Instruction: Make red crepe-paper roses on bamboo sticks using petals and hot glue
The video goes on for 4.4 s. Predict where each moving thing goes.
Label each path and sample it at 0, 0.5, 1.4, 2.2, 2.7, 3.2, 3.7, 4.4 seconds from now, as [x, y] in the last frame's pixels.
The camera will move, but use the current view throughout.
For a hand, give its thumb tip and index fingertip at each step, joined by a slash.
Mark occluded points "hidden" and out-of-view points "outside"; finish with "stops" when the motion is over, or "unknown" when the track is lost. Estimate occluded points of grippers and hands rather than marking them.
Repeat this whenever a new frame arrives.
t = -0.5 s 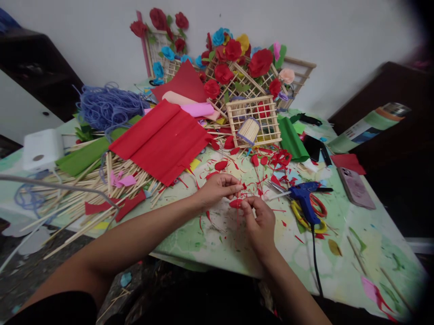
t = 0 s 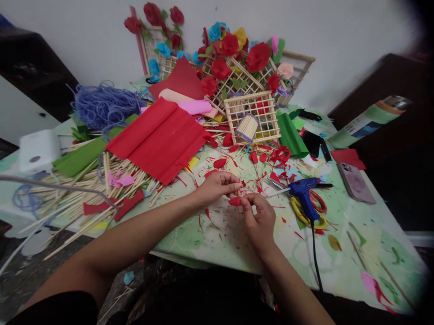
thin red crepe-paper strip: [241, 190] [241, 189] [240, 193] [246, 194] [249, 196] [249, 193] [249, 194] [251, 199]
left hand: [246, 186]/[239, 188] [244, 184]/[241, 186] [245, 187]/[245, 188] [248, 190]/[246, 189] [252, 203]/[245, 202] [251, 200]/[246, 193] [251, 202]/[248, 197] [252, 206]/[247, 203]
right hand: [243, 199]/[239, 204] [241, 197]/[238, 204] [238, 201]/[236, 203] [248, 197]/[245, 201] [252, 196]/[250, 199] [254, 195]/[253, 197] [250, 196]/[250, 194] [254, 198]/[251, 203]

